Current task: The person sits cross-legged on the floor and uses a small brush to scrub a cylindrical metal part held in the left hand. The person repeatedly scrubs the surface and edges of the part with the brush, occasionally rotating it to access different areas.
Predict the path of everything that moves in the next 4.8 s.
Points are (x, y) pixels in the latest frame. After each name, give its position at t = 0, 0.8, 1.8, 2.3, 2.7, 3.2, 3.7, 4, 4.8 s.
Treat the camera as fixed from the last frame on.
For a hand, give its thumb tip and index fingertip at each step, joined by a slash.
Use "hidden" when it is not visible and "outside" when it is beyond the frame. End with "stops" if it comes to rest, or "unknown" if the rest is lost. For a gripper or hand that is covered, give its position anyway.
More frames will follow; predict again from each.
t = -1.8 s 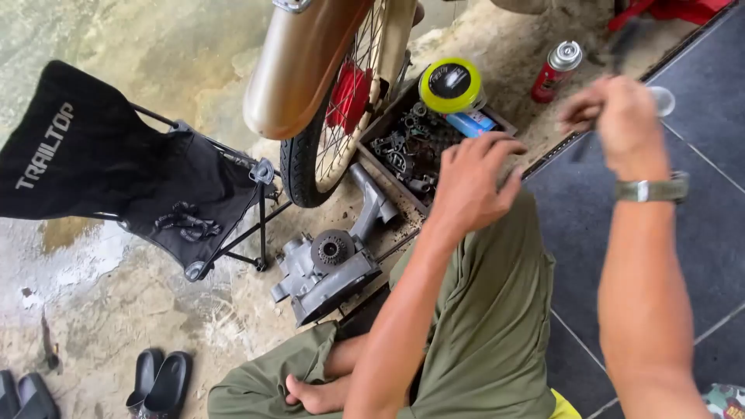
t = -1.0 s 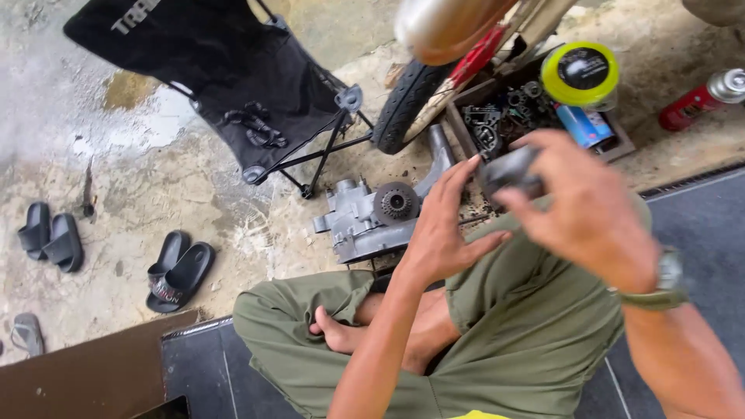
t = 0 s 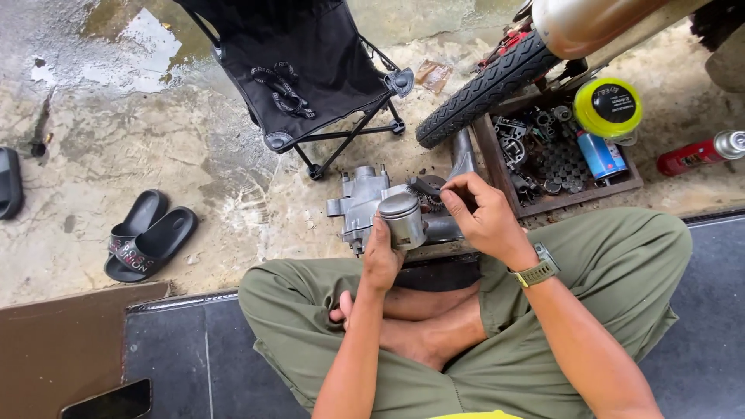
cylindrical metal piston: (402, 219) (400, 234) (401, 223) (398, 222) (400, 229) (404, 221) (400, 178) (395, 159) (386, 158)
small black brush: (448, 194) (454, 209) (453, 208) (443, 213) (475, 191) (451, 223) (444, 166) (427, 135) (413, 156)
left hand: (376, 224)/(403, 198) (423, 244)/(394, 204) (425, 234)/(407, 218) (417, 230)/(385, 196) (428, 245)/(394, 204) (428, 239)/(397, 197) (421, 200)/(396, 155) (415, 182)/(388, 143) (412, 174)/(385, 144)
right hand: (445, 189)/(442, 189) (450, 206)/(442, 207) (454, 205)/(445, 203) (446, 218)/(453, 222) (480, 188)/(485, 193) (438, 228)/(446, 232) (446, 164)/(455, 169) (425, 131)/(426, 133) (412, 150)/(417, 161)

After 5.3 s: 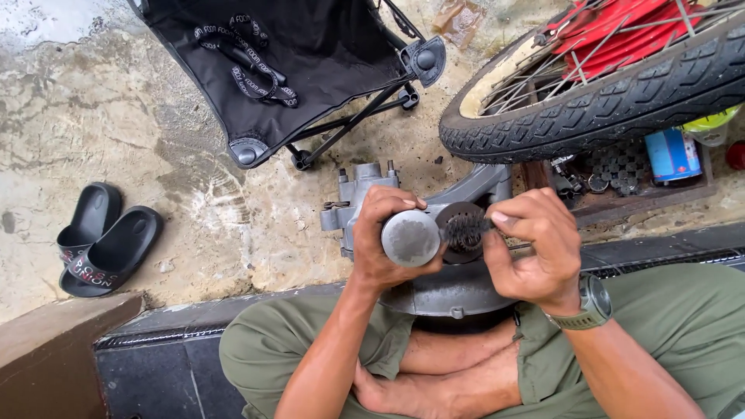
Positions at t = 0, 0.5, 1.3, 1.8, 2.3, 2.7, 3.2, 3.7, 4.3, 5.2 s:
small black brush: (489, 222) (470, 234) (460, 248) (461, 249) (462, 252) (465, 250) (471, 244) stops
left hand: (449, 242)/(412, 206) (444, 253)/(410, 200) (440, 247)/(416, 202) (441, 248)/(417, 201) (445, 245)/(417, 201) (445, 245)/(419, 200) (440, 260)/(420, 207) (439, 274)/(420, 218) (434, 278)/(430, 220) (433, 278)/(431, 219)
right hand: (485, 223)/(488, 226) (475, 234)/(477, 239) (464, 248)/(470, 256) (464, 251)/(466, 257) (466, 254)/(466, 258) (467, 251)/(468, 254) (474, 243)/(473, 244) (476, 240)/(477, 241) (476, 237)/(475, 240) (473, 234)/(474, 240)

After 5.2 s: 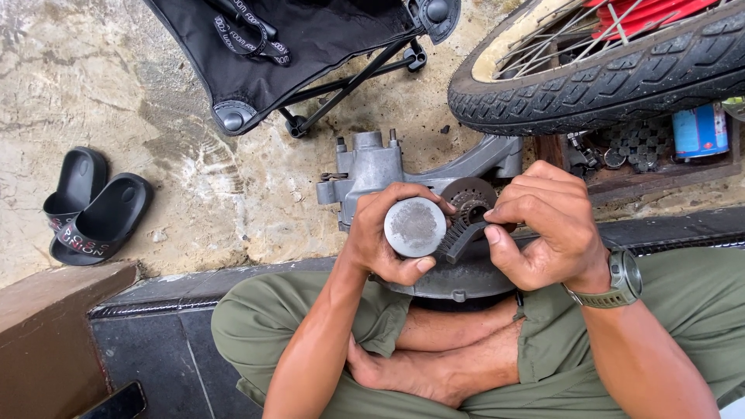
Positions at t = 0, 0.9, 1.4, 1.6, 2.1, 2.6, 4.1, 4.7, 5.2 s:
cylindrical metal piston: (414, 227) (411, 228) (412, 227) (412, 225) (423, 231) (445, 300) (436, 273) stops
small black brush: (482, 226) (480, 222) (483, 216) (474, 231) (474, 241) (503, 299) (517, 336) (518, 343) (528, 316)
left hand: (437, 267)/(437, 201) (449, 258)/(428, 198) (449, 256)/(433, 202) (445, 248)/(429, 197) (450, 249)/(432, 197) (479, 315)/(450, 266) (453, 266)/(443, 251) (454, 265)/(441, 247) (464, 273)/(441, 246)
right hand: (484, 220)/(485, 226) (486, 218)/(486, 219) (492, 211)/(491, 211) (479, 225)/(478, 230) (478, 240)/(477, 239) (506, 301)/(505, 298) (473, 333)/(479, 336) (475, 340)/(486, 337) (496, 307)/(502, 303)

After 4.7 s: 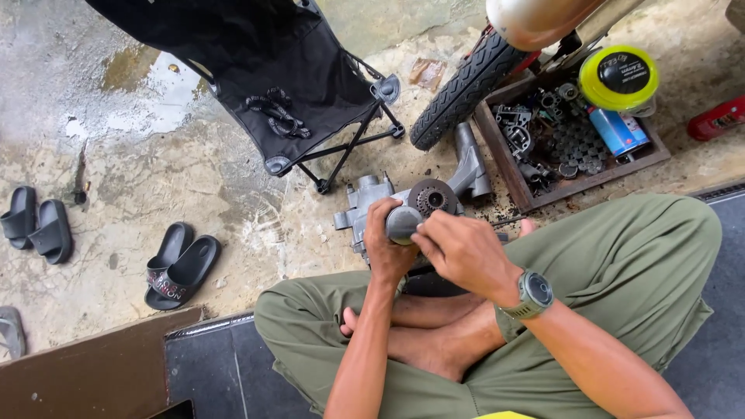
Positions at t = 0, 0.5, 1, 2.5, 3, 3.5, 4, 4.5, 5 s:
small black brush: (446, 237) (452, 222) (451, 231) (457, 203) (467, 205) (455, 214) (467, 202) (452, 211) (453, 209)
right hand: (414, 236)/(427, 240) (427, 215)/(436, 219) (415, 237)/(418, 232) (442, 218)/(413, 215) (442, 215)/(424, 222) (431, 229)/(416, 235) (446, 213)/(435, 221) (428, 230)/(413, 239) (431, 222)/(413, 232)

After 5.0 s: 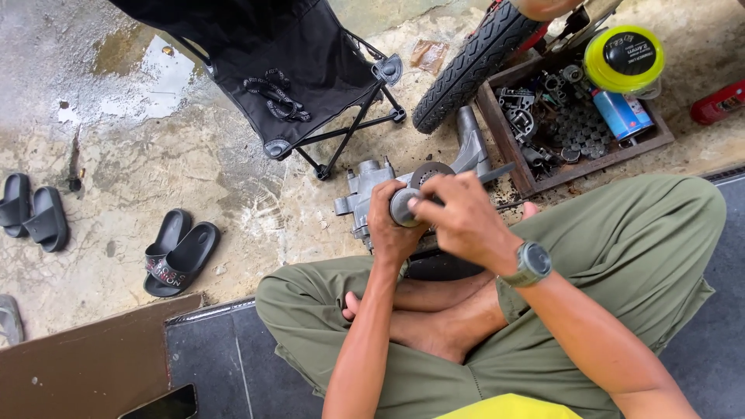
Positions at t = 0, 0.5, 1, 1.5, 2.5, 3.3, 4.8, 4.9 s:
cylindrical metal piston: (405, 207) (410, 206) (407, 208) (402, 201) (407, 191) (404, 199) (406, 208) (406, 208)
small black brush: (459, 190) (472, 182) (501, 179) (462, 193) (466, 202) (462, 176) stops
right hand: (436, 203)/(418, 212) (436, 190)/(441, 200) (451, 184)/(456, 186) (419, 209)/(420, 206) (417, 212)/(414, 207) (417, 201)/(413, 196) (409, 197)/(416, 202) (409, 197)/(418, 203)

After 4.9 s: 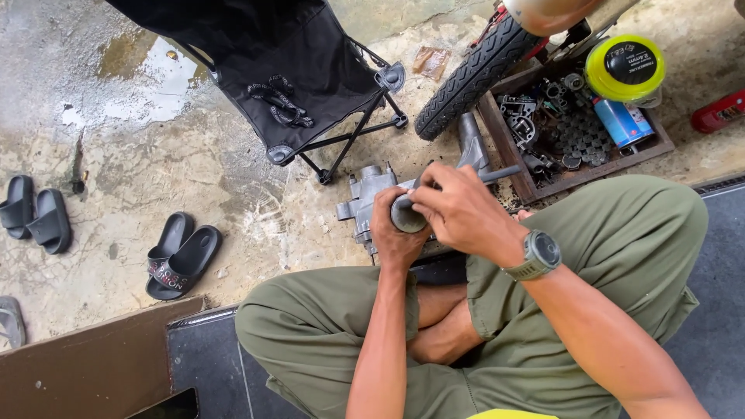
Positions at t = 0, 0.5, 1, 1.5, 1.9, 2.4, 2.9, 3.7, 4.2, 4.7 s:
small black brush: (463, 185) (481, 175) (472, 184) (460, 193) (456, 197) (471, 189) (474, 191) (478, 190) (482, 189) (475, 195)
right hand: (411, 204)/(419, 210) (445, 188)/(439, 182) (431, 199)/(434, 201) (413, 212)/(416, 219) (411, 222)/(419, 227) (428, 209)/(433, 214) (436, 216)/(440, 220) (439, 215)/(442, 221) (443, 205)/(447, 210) (436, 217)/(439, 221)

